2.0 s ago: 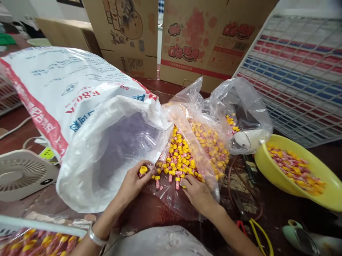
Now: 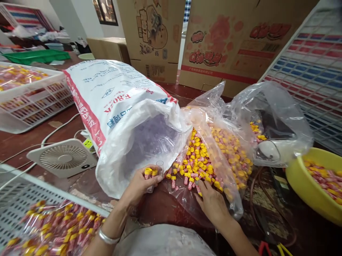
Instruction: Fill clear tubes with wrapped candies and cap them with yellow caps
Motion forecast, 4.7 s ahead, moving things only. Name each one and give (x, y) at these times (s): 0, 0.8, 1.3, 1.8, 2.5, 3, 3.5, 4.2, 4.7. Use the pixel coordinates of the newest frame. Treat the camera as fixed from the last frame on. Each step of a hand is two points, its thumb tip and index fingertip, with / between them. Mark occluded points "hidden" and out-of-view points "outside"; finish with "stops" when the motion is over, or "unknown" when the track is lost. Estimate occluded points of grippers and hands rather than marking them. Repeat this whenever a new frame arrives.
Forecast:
bunch of clear tubes with yellow caps: (152, 175) (160, 198) hidden hidden hidden hidden hidden hidden hidden
bunch of clear tubes with yellow caps: hidden hidden hidden hidden (154, 187) (163, 194) (166, 184) (157, 186) (169, 200)
pink wrapped candy with yellow cap: (199, 190) (169, 188) hidden hidden hidden hidden hidden hidden hidden
pink wrapped candy with yellow cap: hidden hidden hidden hidden (177, 176) (174, 179) (166, 182) (157, 184) (169, 198)
pink wrapped candy with yellow cap: hidden hidden hidden hidden hidden hidden hidden (198, 185) (183, 190)
left hand: (163, 176)/(161, 172) (171, 199)/(173, 194) unknown
right hand: (199, 192)/(196, 187) (163, 215)/(169, 186) (193, 181)/(193, 174) (197, 175)/(197, 177) (181, 175)/(180, 173) (177, 177)/(176, 176) (163, 206)/(166, 179) (200, 185)/(197, 181) (186, 186)/(185, 186)

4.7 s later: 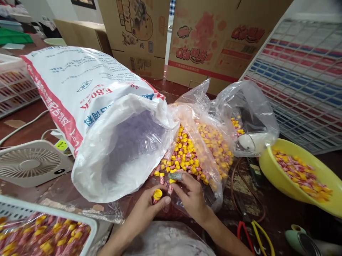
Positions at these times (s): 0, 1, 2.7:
bunch of clear tubes with yellow caps: (158, 197) (157, 159) (30, 253)
left hand: (171, 197)/(171, 195) (154, 159)/(159, 157) (47, 242)/(53, 238)
right hand: (175, 181)/(173, 182) (194, 181)/(190, 179) (194, 177)/(192, 173)

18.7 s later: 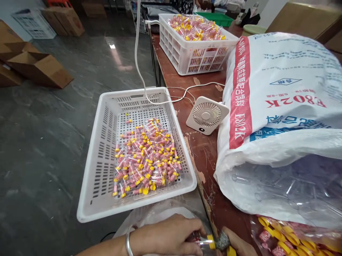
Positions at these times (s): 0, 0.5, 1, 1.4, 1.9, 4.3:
clear candy tube with yellow cap: (206, 242) (211, 233) (211, 227) (215, 224) (214, 229) outside
left hand: outside/(206, 243) (206, 246)/(211, 233) (205, 239)/(210, 230) (215, 230)/(220, 228) (221, 241)/(217, 237) outside

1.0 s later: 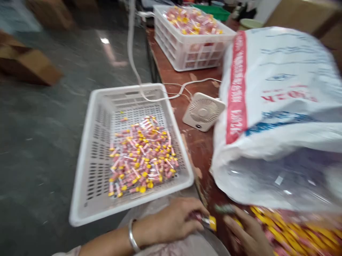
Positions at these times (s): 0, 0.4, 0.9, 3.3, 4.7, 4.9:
clear candy tube with yellow cap: (207, 221) (211, 218) (210, 223) outside outside outside
left hand: (202, 232)/(206, 224) (211, 224)/(215, 221) (217, 233)/(213, 230) outside outside outside
right hand: (224, 217)/(221, 218) (220, 218)/(225, 225) (259, 233)/(264, 250) unknown

